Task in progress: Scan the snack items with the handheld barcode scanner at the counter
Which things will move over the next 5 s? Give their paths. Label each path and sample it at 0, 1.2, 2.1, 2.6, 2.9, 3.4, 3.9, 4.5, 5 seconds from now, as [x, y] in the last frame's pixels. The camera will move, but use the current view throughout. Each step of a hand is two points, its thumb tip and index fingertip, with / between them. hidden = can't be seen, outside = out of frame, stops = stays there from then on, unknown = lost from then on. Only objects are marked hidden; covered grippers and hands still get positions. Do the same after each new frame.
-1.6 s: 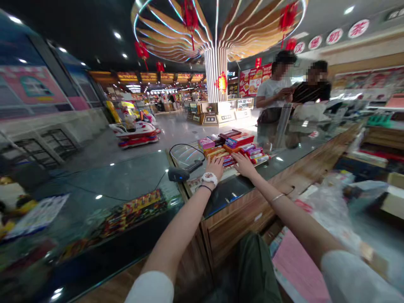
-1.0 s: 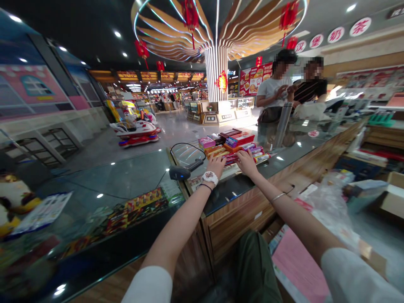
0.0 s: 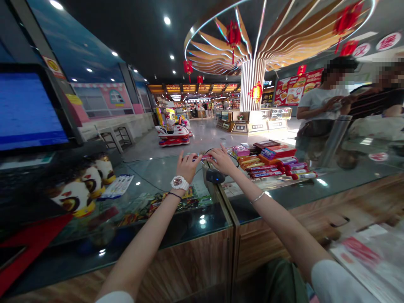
black handheld barcode scanner: [216, 177] [216, 177] [219, 176] [217, 175] [213, 164] [212, 163] [209, 169] [209, 169] [215, 176]
red candy stick pack: [205, 157] [201, 165] [195, 166] [195, 165] [191, 164] [186, 163] stops
left hand: [195, 162]/[202, 157] [194, 168]/[198, 163] [188, 169]/[192, 165] [187, 170]/[191, 166] [184, 169]/[188, 165] [180, 169]/[183, 164] stops
right hand: [207, 160]/[205, 157] [206, 166]/[202, 162] [230, 177]/[216, 169] [225, 179]/[217, 176] [217, 172]/[213, 163] [212, 172]/[212, 163] [211, 177]/[211, 170] [212, 178]/[211, 170] [223, 176]/[212, 171]

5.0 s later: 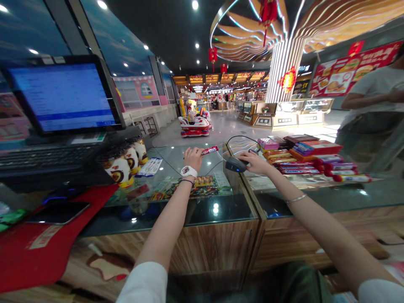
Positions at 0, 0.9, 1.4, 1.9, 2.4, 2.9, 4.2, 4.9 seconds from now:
red candy stick pack: [208, 151] [212, 152] [177, 160] [164, 161] [164, 165] [160, 170] [160, 165] [160, 165]
left hand: [202, 155]/[205, 151] [206, 158]/[208, 152] [175, 168]/[173, 164] [166, 168]/[163, 168] [165, 169]/[163, 169] [152, 173]/[156, 169] [181, 168]/[183, 159] [248, 175]/[252, 166]
right hand: [246, 166]/[235, 160] [241, 157]/[229, 149] [191, 168]/[182, 162] [173, 174]/[167, 166] [171, 175]/[165, 169] [156, 179]/[158, 173] [196, 172]/[189, 157] [259, 173]/[255, 157]

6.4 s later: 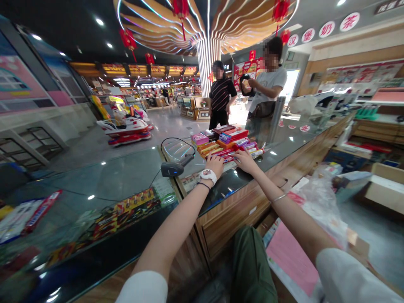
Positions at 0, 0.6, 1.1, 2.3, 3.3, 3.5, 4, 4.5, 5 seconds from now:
red candy stick pack: [229, 159] [223, 155] [182, 156] [152, 167] [156, 164] [156, 166] [147, 169] stops
left hand: [222, 164]/[224, 161] [215, 160]/[218, 155] [176, 162]/[179, 154] [141, 174]/[145, 168] [145, 173]/[148, 167] [146, 173]/[150, 168] [135, 176]/[140, 171] stops
right hand: [235, 160]/[230, 156] [230, 156]/[226, 153] [190, 157]/[185, 154] [164, 168]/[158, 162] [158, 160]/[166, 160] [159, 163]/[164, 155] [192, 167]/[176, 162] [188, 172]/[175, 168] [184, 169]/[172, 164]

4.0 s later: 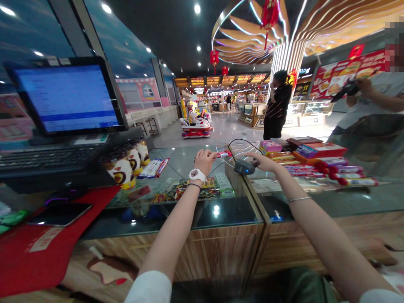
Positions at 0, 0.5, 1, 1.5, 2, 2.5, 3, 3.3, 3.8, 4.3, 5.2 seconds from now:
black handheld barcode scanner: [246, 167] [246, 166] [245, 161] [245, 151] [238, 158] [238, 158] [238, 158] [240, 161] [244, 167] stops
red candy stick pack: [222, 155] [221, 154] [220, 154] [218, 154] [214, 154] [214, 154] [214, 155] [215, 154] [217, 155] [223, 156] [173, 162]
left hand: [214, 158]/[217, 155] [214, 158]/[217, 155] [212, 158]/[215, 155] [212, 158]/[214, 154] [208, 158]/[211, 155] [208, 159]/[211, 155] [208, 159]/[211, 155] [209, 159]/[211, 155] [210, 159]/[212, 155] [216, 161]/[219, 157] [167, 173]/[172, 167]
right hand: [258, 166]/[244, 156] [252, 169]/[240, 162] [250, 165]/[241, 157] [244, 161]/[240, 152] [240, 168]/[238, 159] [240, 167]/[239, 158] [241, 168]/[240, 159] [246, 168]/[238, 159] [254, 170]/[242, 163] [245, 161]/[236, 152] [182, 161]/[175, 158]

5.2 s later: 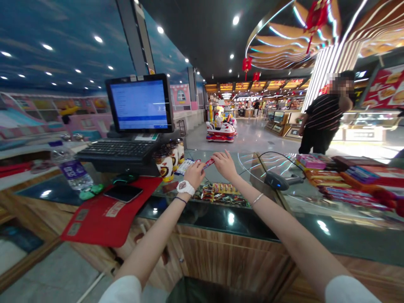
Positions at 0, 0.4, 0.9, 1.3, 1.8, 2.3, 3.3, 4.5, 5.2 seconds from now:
red candy stick pack: [209, 162] [198, 158] [202, 165] [200, 168] [197, 167] [198, 166] stops
left hand: [201, 172]/[206, 166] [195, 165]/[197, 162] [199, 172]/[202, 171] [194, 170]/[197, 168] [192, 172]/[195, 171] [195, 171]/[197, 167] [279, 189]/[281, 177] [347, 195]/[355, 187] [343, 189]/[348, 192]
right hand: [216, 163]/[209, 159] [204, 170]/[201, 160] [206, 176]/[200, 166] [202, 176]/[198, 170] [197, 179]/[195, 172] [198, 181]/[196, 169] [289, 189]/[286, 169] [371, 204]/[373, 182] [379, 202]/[369, 194]

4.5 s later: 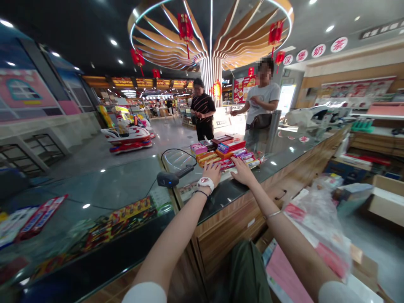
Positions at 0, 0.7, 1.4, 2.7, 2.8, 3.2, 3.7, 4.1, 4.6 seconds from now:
black handheld barcode scanner: [170, 178] [170, 178] [170, 178] [170, 178] [170, 178] [170, 178] [170, 178] [172, 182] [164, 168]
red candy stick pack: [227, 167] [226, 168] [203, 158] [147, 175] [147, 175] [149, 176] [149, 176] [145, 178] [139, 178]
left hand: [220, 173]/[223, 165] [217, 170]/[221, 170] [193, 168]/[198, 161] [136, 183]/[139, 177] [136, 183]/[139, 177] [137, 183]/[143, 177] [139, 184]/[143, 177] [136, 185]/[141, 178] [131, 186]/[135, 179]
right hand: [232, 172]/[229, 157] [234, 169]/[230, 166] [211, 164]/[207, 160] [154, 174]/[155, 168] [154, 174]/[157, 172] [155, 175]/[163, 173] [176, 170]/[168, 163] [185, 183]/[173, 175] [172, 175]/[166, 166]

